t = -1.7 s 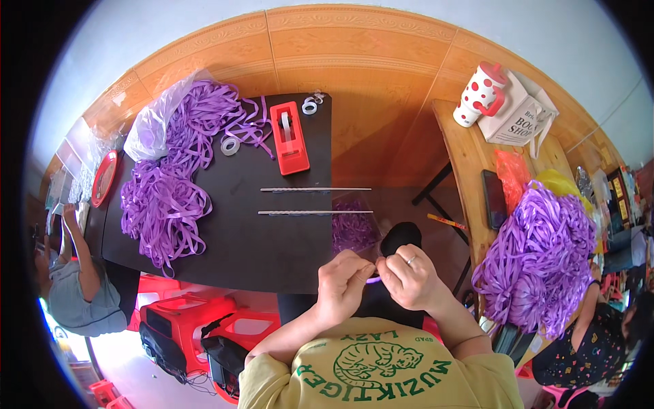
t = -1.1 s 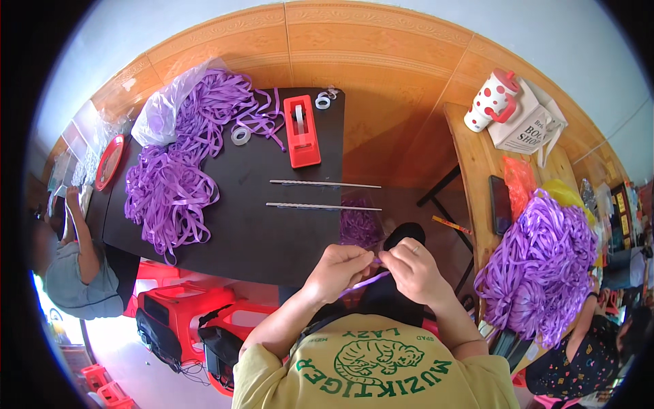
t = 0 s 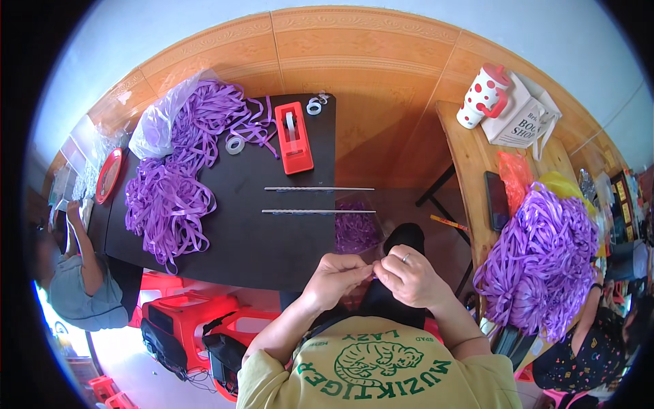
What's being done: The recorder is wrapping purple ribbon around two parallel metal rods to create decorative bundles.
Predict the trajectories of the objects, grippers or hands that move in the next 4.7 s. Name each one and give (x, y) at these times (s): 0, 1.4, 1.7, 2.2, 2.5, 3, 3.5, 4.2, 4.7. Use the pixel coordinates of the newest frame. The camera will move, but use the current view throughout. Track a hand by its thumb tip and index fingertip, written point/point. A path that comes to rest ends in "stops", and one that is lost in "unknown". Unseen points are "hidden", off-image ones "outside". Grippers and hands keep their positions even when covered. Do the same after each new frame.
purple ribbon strip: (372, 276) (387, 223) (371, 200) (362, 205) (359, 205) (357, 227) (360, 230) (366, 224) (367, 222)
left hand: (368, 268)/(369, 279) (388, 237)/(391, 237) (375, 217)/(379, 215) (364, 215)/(362, 208) (365, 216)/(361, 209) (362, 225)/(363, 224) (364, 239)/(364, 236) (366, 231)/(372, 232) (364, 239)/(369, 239)
right hand: (384, 274)/(381, 267) (394, 211)/(389, 201) (374, 186)/(366, 177) (361, 221)/(356, 215) (355, 259)/(353, 261) (353, 288)/(352, 289) (354, 308)/(353, 306) (359, 303)/(356, 300) (376, 229)/(376, 218)

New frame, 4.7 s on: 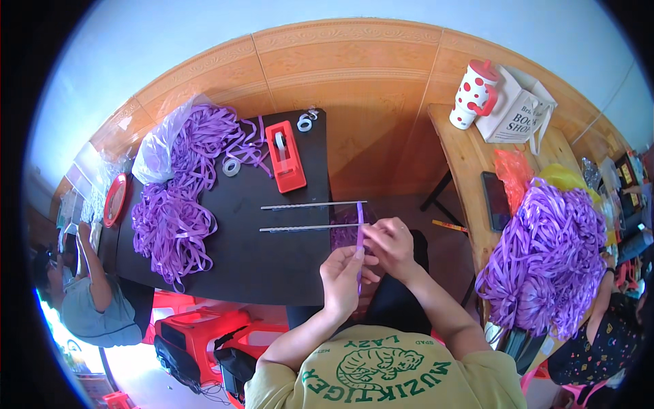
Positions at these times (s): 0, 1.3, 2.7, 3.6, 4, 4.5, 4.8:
purple ribbon strip: (361, 235) (358, 190) (357, 231) (364, 235) (364, 237) (360, 232) (361, 213)
left hand: (359, 252)/(364, 251) (357, 214)/(354, 202) (359, 232)/(364, 228) (370, 268)/(376, 269) (371, 283)/(379, 287) (363, 276)/(376, 279) (381, 277)/(390, 273)
right hand: (371, 241)/(369, 230) (357, 194)/(357, 198) (358, 283)/(358, 277) (373, 255)/(366, 240) (370, 259)/(365, 250) (362, 256)/(359, 246) (364, 203)/(361, 203)

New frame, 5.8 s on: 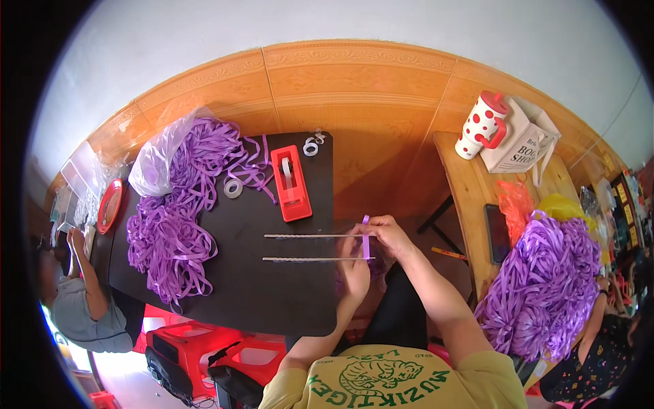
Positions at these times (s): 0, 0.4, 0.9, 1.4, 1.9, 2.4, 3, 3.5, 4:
left hand: (364, 243)/(359, 230) (365, 249)/(368, 241) (361, 256)/(366, 249) (361, 259)/(368, 253) (360, 259)/(367, 255) (361, 260)/(369, 255) (349, 256)/(369, 255) (350, 251)/(373, 256) (354, 252)/(378, 256)
right hand: (361, 224)/(360, 230) (373, 251)/(369, 248) (368, 266)/(367, 262) (366, 271)/(363, 274) (367, 267)/(363, 268) (366, 267)/(361, 269) (366, 266)/(362, 271) (395, 251)/(390, 252) (323, 199)/(323, 200)

